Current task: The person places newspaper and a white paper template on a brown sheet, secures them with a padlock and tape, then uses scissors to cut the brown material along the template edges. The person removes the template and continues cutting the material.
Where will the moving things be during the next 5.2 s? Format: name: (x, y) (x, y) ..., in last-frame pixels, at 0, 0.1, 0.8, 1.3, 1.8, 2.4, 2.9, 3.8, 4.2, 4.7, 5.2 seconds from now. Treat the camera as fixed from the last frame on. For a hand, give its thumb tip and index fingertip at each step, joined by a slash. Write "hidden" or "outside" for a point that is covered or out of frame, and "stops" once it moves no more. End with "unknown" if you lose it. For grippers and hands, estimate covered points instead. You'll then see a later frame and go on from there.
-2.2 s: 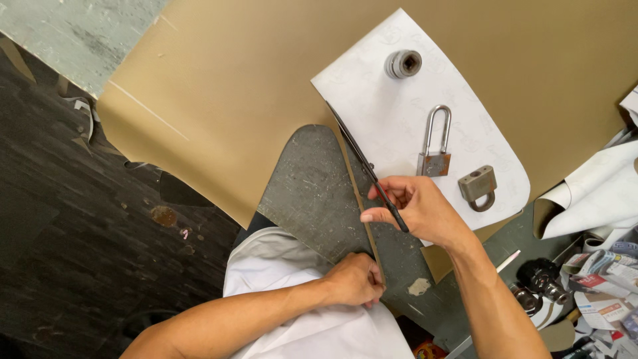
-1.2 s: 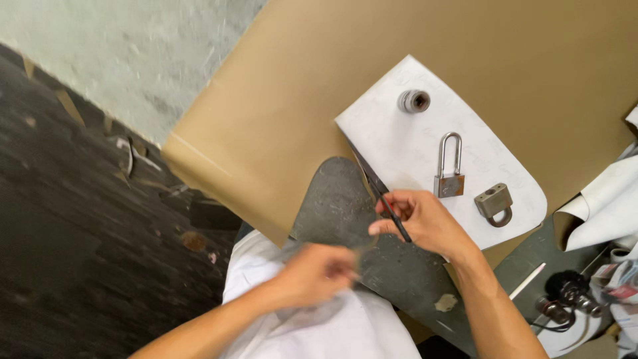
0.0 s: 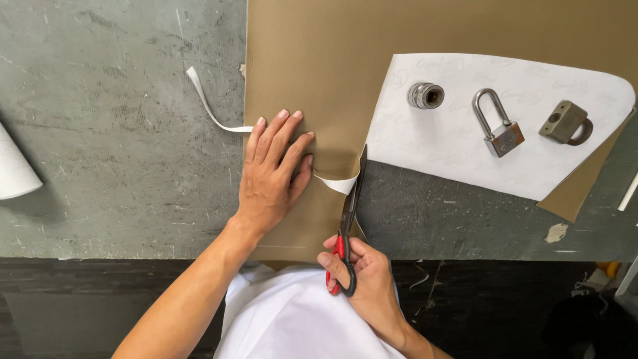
scissors with red and black handles: (347, 224) (347, 224) (349, 203) (358, 178) (362, 165) (371, 143) (469, 187) (613, 165) (605, 164) stops
large brown leather sheet: (359, 65) (359, 64) (364, 50) (378, 37) (381, 31) (384, 27) (410, 16) (577, 16) stops
left hand: (307, 158)/(309, 133) (307, 160)/(309, 134) (305, 159)/(307, 133) (304, 159)/(306, 133) (305, 159)/(307, 133) (306, 158)/(308, 132) (308, 156)/(310, 133) (624, 136)/outside (621, 135)/outside stops
right hand: (320, 257)/(323, 251) (319, 255)/(322, 252) (320, 233)/(326, 228) (330, 206)/(335, 200) (336, 197)/(338, 189) (347, 172)/(347, 170) (441, 223)/(444, 206) (598, 202)/(588, 192) (594, 203)/(586, 189) (600, 203)/(590, 190) (596, 205)/(585, 192)

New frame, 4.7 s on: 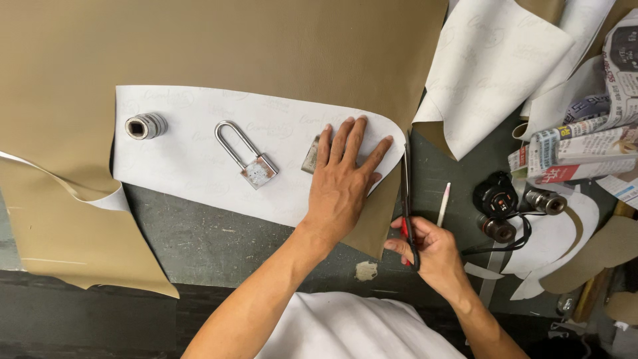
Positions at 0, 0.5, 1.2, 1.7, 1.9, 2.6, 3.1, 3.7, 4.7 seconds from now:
scissors with red and black handles: (408, 203) (407, 202) (411, 203) (419, 201) (413, 201) (408, 208) (413, 205) (434, 197) (454, 167)
left hand: (377, 175)/(390, 137) (377, 175)/(389, 135) (377, 173)/(399, 139) (376, 173)/(399, 139) (376, 172)/(399, 138) (376, 173)/(400, 139) (378, 172)/(400, 138) (377, 173)/(388, 130) (377, 174)/(372, 126)
right hand: (387, 244)/(392, 228) (386, 245)/(390, 230) (394, 243)/(398, 230) (405, 244)/(409, 230) (397, 244)/(403, 230) (393, 245)/(394, 237) (400, 245)/(406, 235) (430, 241)/(434, 228) (459, 212)/(471, 196)

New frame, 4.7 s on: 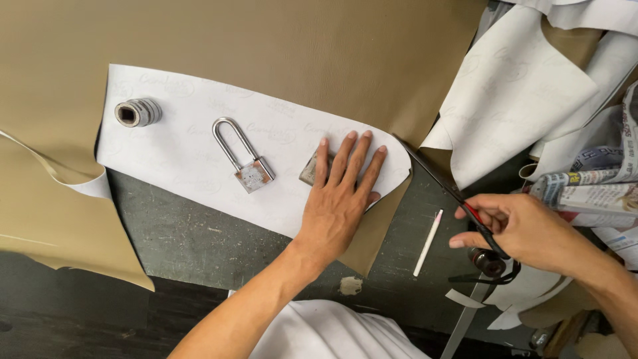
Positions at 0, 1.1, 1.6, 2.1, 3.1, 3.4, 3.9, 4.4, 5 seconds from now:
scissors with red and black handles: (456, 196) (440, 161) (412, 148) (366, 142) (274, 121) (246, 114) (182, 103) (124, 101) (130, 126)
left hand: (378, 195)/(381, 147) (374, 196)/(351, 172) (373, 197)/(349, 173) (371, 198)/(349, 173) (217, 146)/(137, 132) (183, 107)/(106, 87) (178, 106)/(135, 102) (179, 106)/(125, 93) (170, 107)/(120, 101)
right hand: (455, 244)/(468, 228) (455, 210)/(471, 191) (431, 198)/(452, 174) (396, 186)/(409, 161) (336, 158)/(347, 133) (314, 153)/(330, 130) (274, 142)/(292, 113) (239, 133)/(253, 104) (237, 147)/(256, 111)

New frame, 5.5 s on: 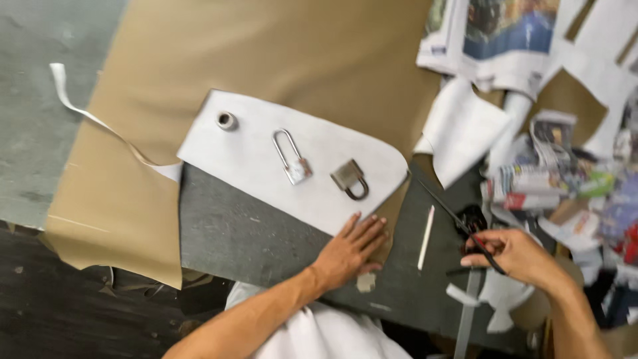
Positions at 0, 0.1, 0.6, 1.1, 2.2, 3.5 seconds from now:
scissors with red and black handles: (462, 224) (470, 237) (454, 205) (465, 156) (434, 143) (434, 143)
large brown leather sheet: (254, 65) (254, 65) (254, 65) (254, 65) (254, 65) (238, 37)
metal socket: (227, 121) (227, 121) (227, 121) (227, 121) hidden (380, 207)
silver long-shackle padlock: (293, 161) (293, 161) (293, 161) (293, 161) (268, 144) (393, 231)
dark brass padlock: (349, 178) (349, 178) (349, 178) (349, 178) (349, 178) (391, 239)
triangular brown leather scrap: (388, 221) (387, 226) (398, 235) (51, 218) hidden hidden
left hand: (378, 268)/(389, 234) (376, 260)/(390, 239) (385, 274)/(400, 260) (29, 258)/(20, 260) (202, 294)/(211, 284) (189, 35)/(207, 7)
right hand: (464, 261)/(471, 249) (470, 271)/(477, 258) (462, 239)/(451, 222) (454, 193)/(467, 180) (246, 136)/(249, 122) (346, 202)/(378, 212)

